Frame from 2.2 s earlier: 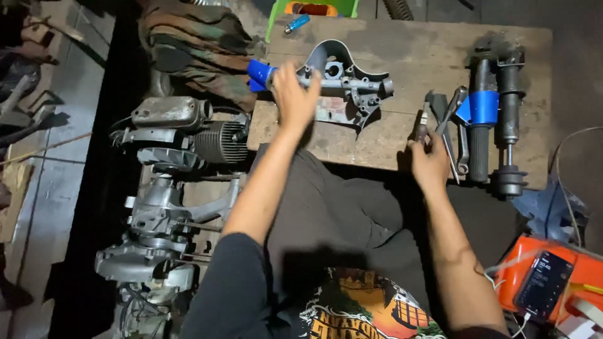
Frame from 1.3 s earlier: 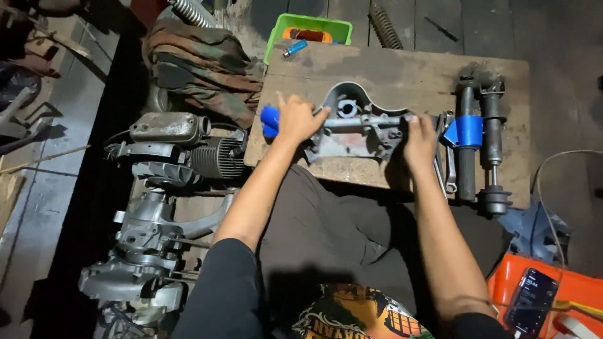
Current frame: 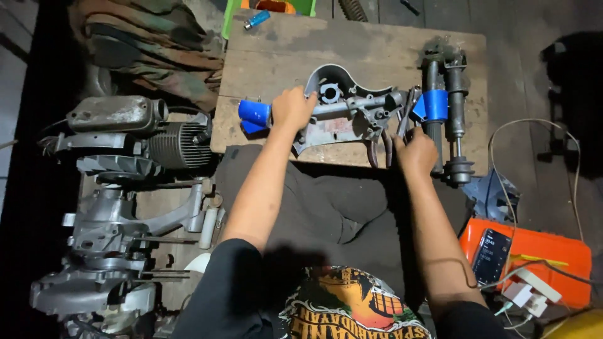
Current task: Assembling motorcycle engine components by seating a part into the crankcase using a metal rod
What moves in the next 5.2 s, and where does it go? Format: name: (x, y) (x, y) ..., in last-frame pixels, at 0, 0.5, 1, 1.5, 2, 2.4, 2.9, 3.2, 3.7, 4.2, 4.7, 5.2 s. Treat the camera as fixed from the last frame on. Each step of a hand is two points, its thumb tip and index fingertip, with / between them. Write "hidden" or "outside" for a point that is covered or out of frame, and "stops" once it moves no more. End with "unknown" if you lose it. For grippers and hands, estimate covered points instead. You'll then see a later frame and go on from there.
dark-handled metal rod tool: (403, 122) (398, 122) (414, 127) (388, 142) (382, 147) (376, 159) (372, 125) (368, 99) (365, 86) (361, 87) (355, 88) (367, 87)
left hand: (314, 95)/(302, 101) (319, 94)/(307, 97) (323, 115)/(307, 86) stops
right hand: (397, 139)/(412, 136) (400, 139)/(412, 138) (416, 140)/(420, 124) (382, 155)/(386, 130) (374, 139)/(372, 129) (365, 150)/(362, 140) (368, 118)/(364, 115) (359, 94)/(364, 92) (357, 83)/(357, 81) (358, 82)/(356, 82) (356, 84)/(352, 83) (360, 86)/(365, 85)

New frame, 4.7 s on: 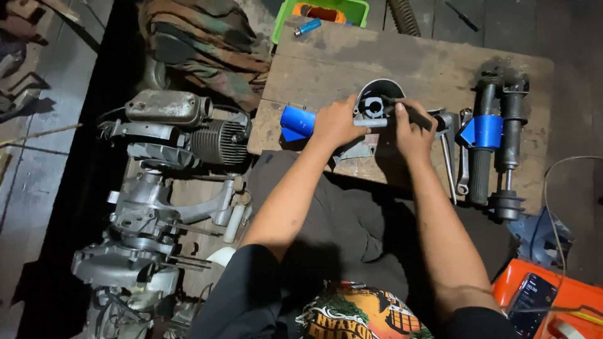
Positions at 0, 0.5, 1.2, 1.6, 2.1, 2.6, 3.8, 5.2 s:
dark-handled metal rod tool: (409, 112) (421, 111) (424, 114) (425, 113) (424, 114) (423, 114) (409, 114) (422, 109)
left hand: (366, 129)/(353, 99) (364, 131)/(353, 101) (366, 131)/(353, 102) (365, 131)/(352, 100) (366, 131)/(353, 100) (365, 131)/(353, 99) (365, 132)/(352, 99) (318, 75)/(306, 66)
right hand: (402, 104)/(398, 102) (407, 107)/(411, 106) (407, 102)/(406, 104) (412, 100)/(412, 103) (408, 99)/(408, 102) (406, 101)/(405, 106) (391, 110)/(390, 106) (414, 106)/(411, 103)

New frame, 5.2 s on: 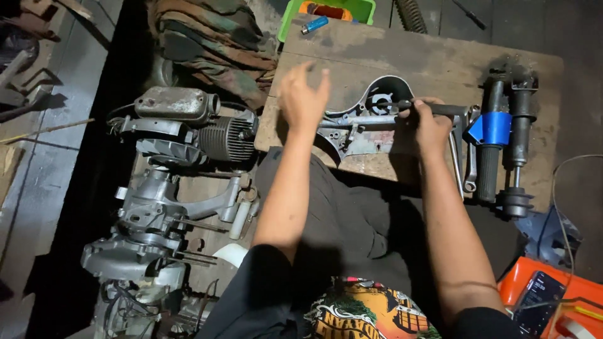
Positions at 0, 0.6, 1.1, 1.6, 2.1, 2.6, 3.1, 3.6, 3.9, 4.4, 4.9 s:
grey cast metal housing with blue sleeve: (375, 122) (378, 117) (382, 119) (383, 118) (384, 118) (387, 116) (385, 117) stops
dark-handled metal rod tool: (429, 107) (420, 108) (403, 105) (370, 110) (365, 110) (368, 105) (361, 111) (363, 110) (364, 114) (381, 107) (365, 124)
left hand: (324, 73)/(312, 64) (310, 76)/(306, 84) (312, 81)/(307, 86) stops
right hand: (421, 104)/(418, 101) (403, 102)/(403, 102) (381, 109)/(384, 104) (356, 120)/(357, 119) (357, 116)/(358, 118) (357, 117)/(356, 117) (351, 122)/(354, 121) (351, 119)/(355, 123) (352, 124)/(353, 122) (358, 113)/(357, 114) (345, 124)/(344, 122)

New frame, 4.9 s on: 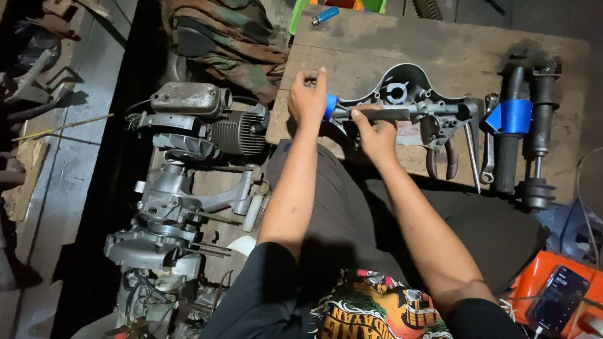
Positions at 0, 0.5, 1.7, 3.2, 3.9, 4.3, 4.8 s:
dark-handled metal rod tool: (375, 114) (370, 127) (362, 134) (368, 126) (350, 124) (346, 129) (339, 133)
left hand: (322, 70)/(317, 78) (321, 69)/(315, 78) (313, 65)/(313, 84) stops
right hand: (355, 114)/(354, 113) (354, 119)/(353, 120) (347, 133)/(350, 128) (356, 133)/(353, 127) (371, 147)/(372, 137) (368, 151)/(366, 140) (362, 143)/(359, 132)

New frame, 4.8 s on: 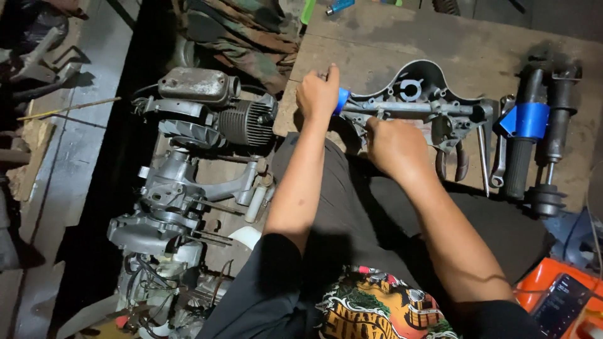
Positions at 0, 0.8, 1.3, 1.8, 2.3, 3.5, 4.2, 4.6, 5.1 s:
dark-handled metal rod tool: (351, 129) (350, 128) (350, 128) (350, 128) (349, 129) (348, 129) (357, 123) (358, 113) (363, 109)
right hand: (376, 141)/(373, 129) (372, 137)/(370, 131) (366, 143)/(367, 133) (368, 140)/(368, 133) (366, 139)/(370, 135) (371, 137)/(372, 138) (371, 145)/(373, 133) (385, 131)/(380, 118) (402, 121)/(387, 105)

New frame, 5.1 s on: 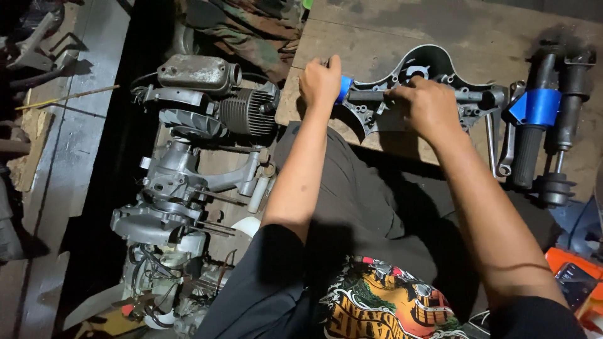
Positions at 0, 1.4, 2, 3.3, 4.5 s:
right hand: (408, 108)/(392, 92) (409, 109)/(392, 93) (397, 102)/(401, 92) (384, 111)/(383, 96) (381, 104)/(382, 97)

